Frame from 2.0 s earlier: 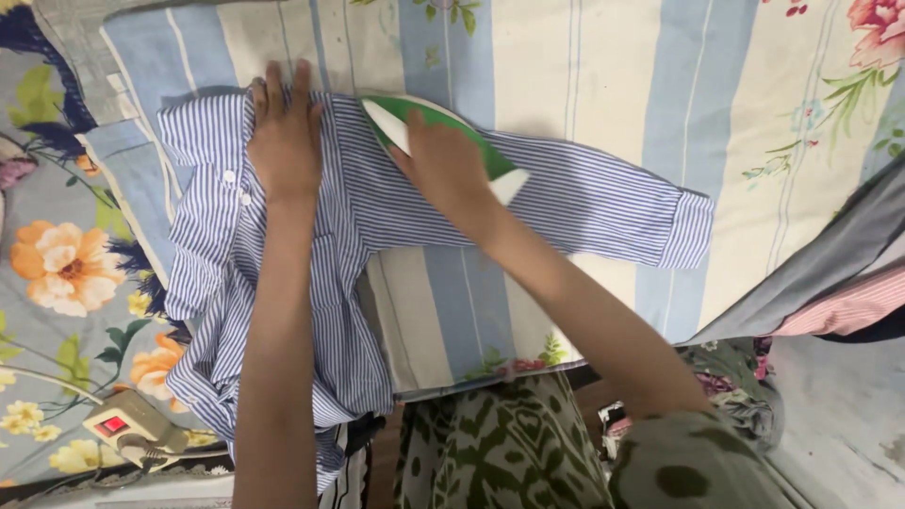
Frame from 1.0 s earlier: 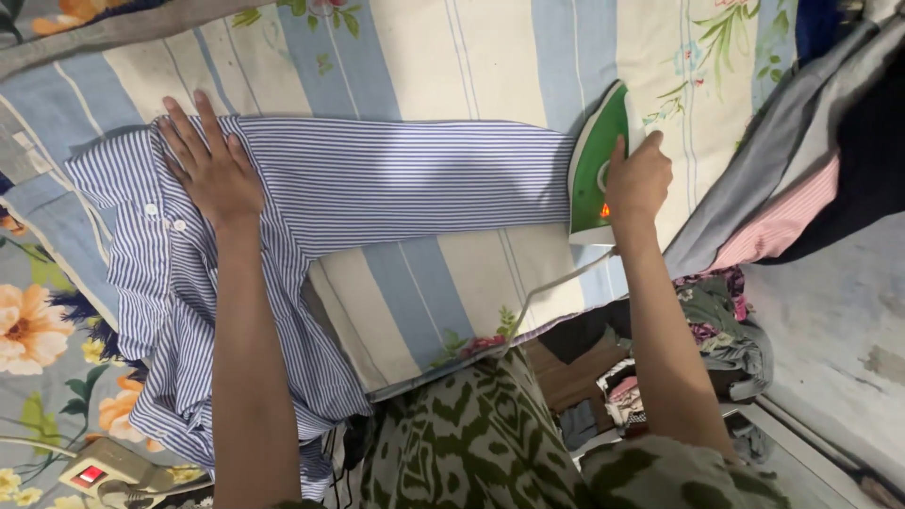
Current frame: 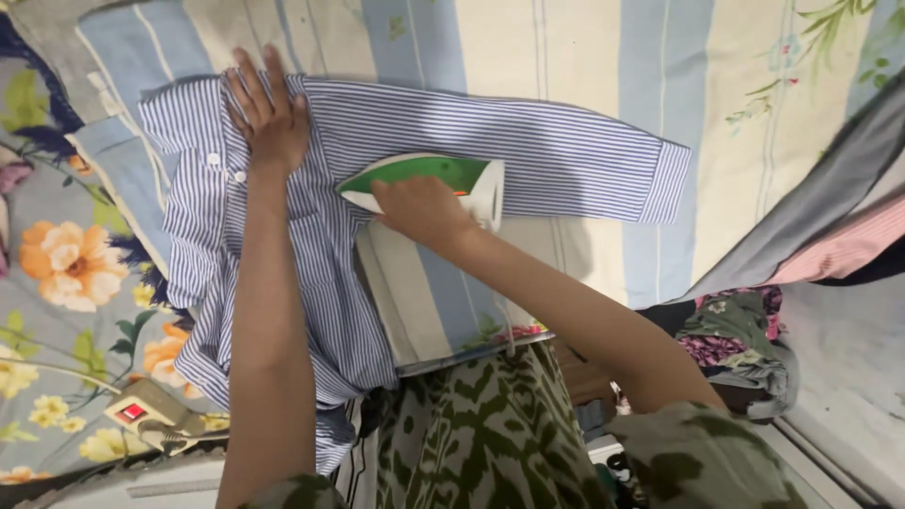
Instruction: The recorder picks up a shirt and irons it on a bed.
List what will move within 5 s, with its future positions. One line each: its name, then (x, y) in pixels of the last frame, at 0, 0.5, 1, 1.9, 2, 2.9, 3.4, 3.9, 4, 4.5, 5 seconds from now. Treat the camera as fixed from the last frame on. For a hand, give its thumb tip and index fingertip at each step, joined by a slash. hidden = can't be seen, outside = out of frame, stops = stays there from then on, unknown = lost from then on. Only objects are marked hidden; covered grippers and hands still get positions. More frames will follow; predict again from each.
green and white iron: (427, 187) (582, 200) (675, 184) (376, 159) (361, 130) (398, 109) (486, 189) (519, 192) (543, 223) (541, 111) (620, 171)
left hand: (301, 100)/(267, 55) (302, 101)/(270, 57) (303, 105)/(267, 59) (290, 156)/(257, 117) (291, 154)/(259, 117) (296, 158)/(265, 119) (290, 153)/(264, 118) (290, 155)/(261, 119) stops
right hand: (384, 222)/(398, 199) (579, 192)/(611, 185) (702, 159)/(722, 179) (348, 153)/(378, 136) (331, 118)/(360, 103) (371, 87)/(406, 70) (478, 175)/(507, 166) (506, 183)/(537, 167) (527, 210)/(555, 201) (539, 85)/(575, 85) (633, 144)/(660, 157)

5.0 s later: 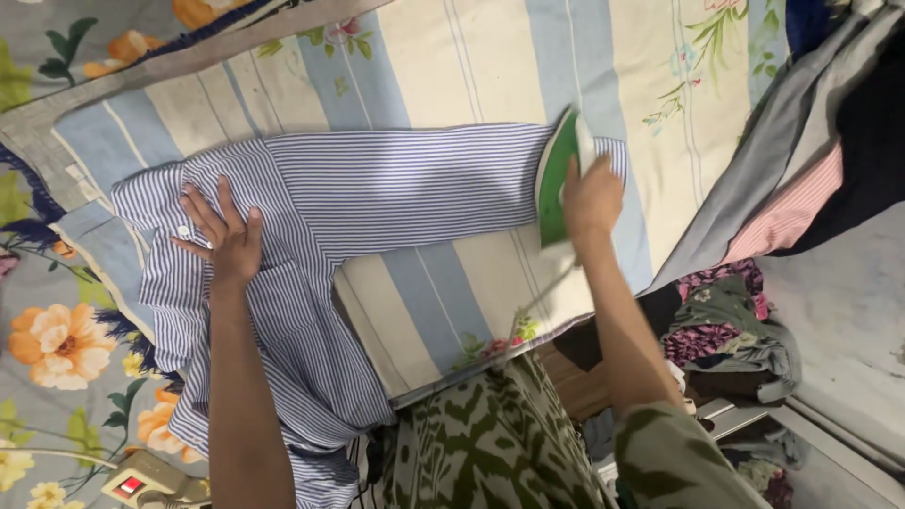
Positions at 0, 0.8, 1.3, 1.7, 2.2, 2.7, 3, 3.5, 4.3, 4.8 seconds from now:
green and white iron: (566, 181) (610, 175) (616, 189) (605, 253) (375, 256) (346, 232) (381, 281) (319, 158) (626, 207) (807, 17)
blue and white striped shirt: (290, 280) (293, 277) (280, 290) (285, 302) (302, 294) (303, 285) (303, 283) (298, 280) (293, 310) (291, 306)
left hand: (256, 208)/(222, 180) (258, 207)/(224, 180) (238, 244)/(190, 215) (290, 376)/(241, 375) (338, 359)/(250, 358) (341, 351)/(249, 352) (341, 348)/(249, 351) (340, 348)/(250, 348) (344, 364)/(251, 368) (391, 363)/(343, 367)
right hand: (572, 155)/(598, 164) (626, 148)/(647, 163) (632, 154)/(658, 163) (605, 207)/(633, 216) (358, 227)/(385, 217) (327, 208)/(352, 187) (363, 268)/(388, 248) (300, 134)/(330, 129) (640, 164)/(659, 177) (767, 66)/(793, 46)

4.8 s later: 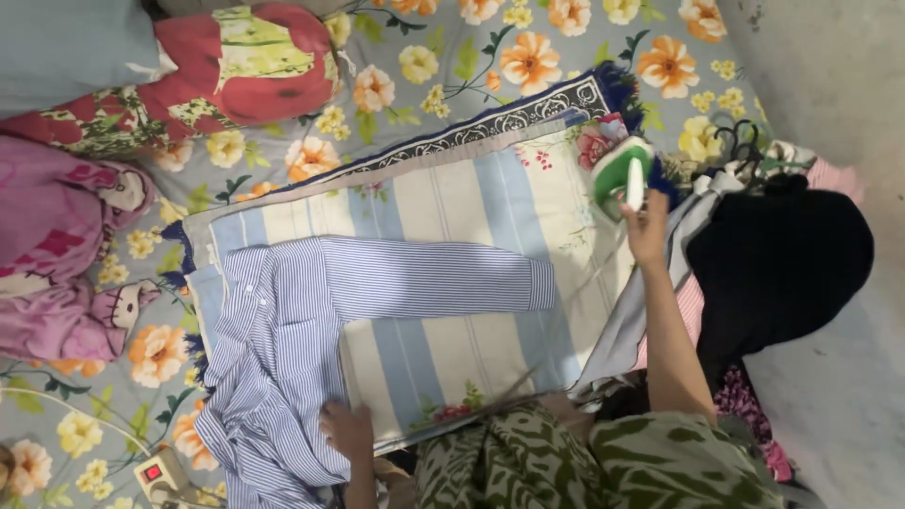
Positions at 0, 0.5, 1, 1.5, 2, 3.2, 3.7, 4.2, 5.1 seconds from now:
green and white iron: (624, 178) (636, 194) stops
blue and white striped shirt: (304, 339) (305, 352) (319, 354) (288, 370) (296, 365) outside outside outside (407, 293)
left hand: (366, 402)/(328, 397) (347, 420)/(314, 434) (317, 418)/(276, 436) (219, 427)/(203, 427) (324, 409)/(294, 419) outside outside outside (303, 301)/(259, 282)
right hand: (621, 205)/(637, 195) (627, 216)/(645, 202) (449, 284)/(448, 270) (276, 274)/(262, 261) (277, 264)/(259, 254) outside/(887, 140) unknown

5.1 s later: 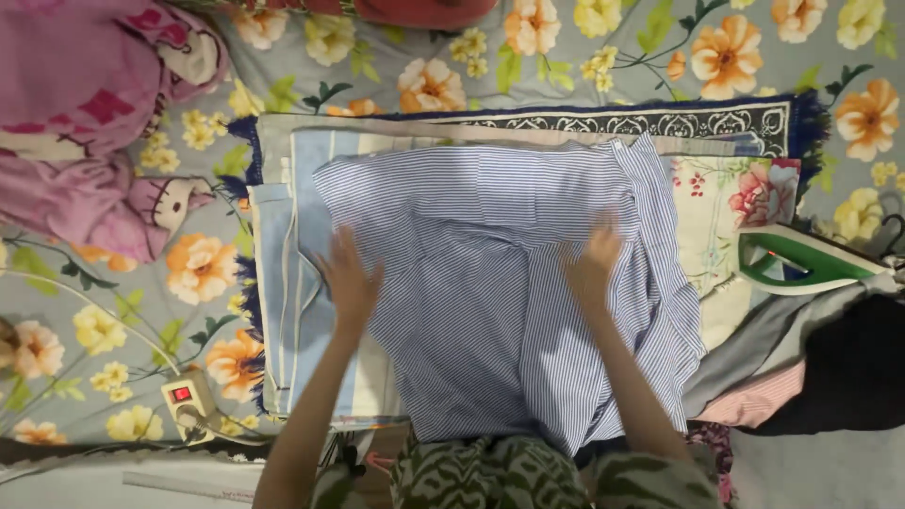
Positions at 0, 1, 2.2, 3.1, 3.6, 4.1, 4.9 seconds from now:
blue and white striped shirt: (506, 290) (517, 291) (511, 293) (523, 300) (520, 302) (515, 299) (514, 279)
left hand: (381, 259)/(341, 226) (377, 365)/(362, 362) (362, 318)/(345, 299) (358, 324)/(345, 333) (345, 337)/(339, 334) (343, 266)/(324, 246) (329, 201)/(313, 208)
right hand: (559, 238)/(601, 208) (590, 338)/(588, 309) (633, 365)/(652, 350) (647, 417)/(659, 393) (634, 441)/(643, 413) (634, 290)/(643, 273) (651, 174)/(659, 172)

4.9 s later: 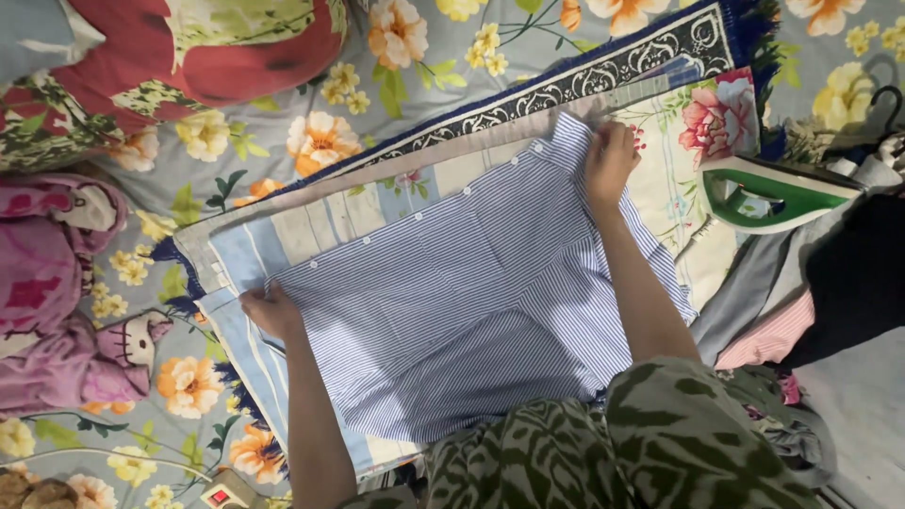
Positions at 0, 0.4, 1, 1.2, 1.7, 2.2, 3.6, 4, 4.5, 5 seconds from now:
green and white iron: (771, 195) (771, 195) (771, 195) (771, 195) (771, 195) (771, 195) (570, 258) (733, 293) (824, 385) (812, 401)
blue and white striped shirt: (481, 297) (499, 293) (501, 298) (495, 299) (508, 311) (498, 300) (459, 327) (496, 312) (510, 327) (551, 374)
left hand: (277, 279)/(264, 292) (383, 319)/(336, 282) (411, 341)/(372, 325) (412, 373)/(390, 355) (411, 390)/(388, 372) (382, 390)/(359, 393) (373, 392)/(341, 413) (582, 390)/(571, 370) (599, 371)/(580, 352) (641, 384)/(603, 373)
right hand: (591, 135)/(599, 130) (596, 209)/(603, 175) (567, 253)/(579, 219) (551, 298)/(558, 266) (587, 310)/(553, 293) (697, 276)/(722, 270) (599, 233)/(619, 218) (762, 262)/(769, 264) (863, 352)/(821, 353) (834, 362)/(807, 357)

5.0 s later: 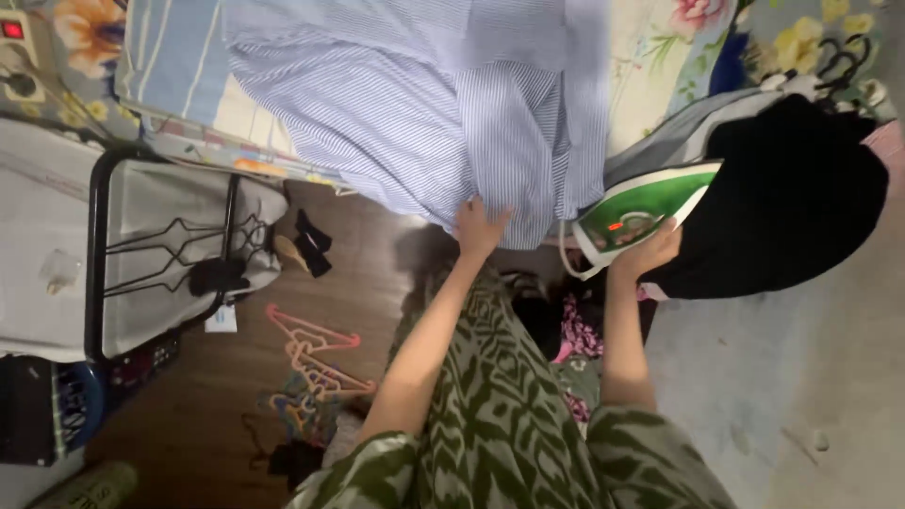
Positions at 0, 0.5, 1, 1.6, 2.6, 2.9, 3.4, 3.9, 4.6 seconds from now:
green and white iron: (643, 215) (660, 258) (651, 299) (629, 50) outside outside outside outside outside
blue and white striped shirt: (438, 99) (437, 95) (417, 84) (417, 84) (386, 23) outside outside (393, 14) outside
left hand: (508, 207)/(480, 190) (460, 94)/(466, 96) (466, 265)/(451, 231) (317, 209)/(340, 207) (243, 79)/(252, 89) (240, 79)/(248, 91) (218, 28)/(221, 46) outside (226, 28)/(226, 35)
right hand: (676, 216)/(656, 214) (674, 258)/(665, 269) (696, 313)/(661, 310) (705, 100)/(665, 74) (403, 53)/(427, 39) (277, 19)/(300, 5) (291, 18)/(309, 11) (485, 37)/(508, 27) outside

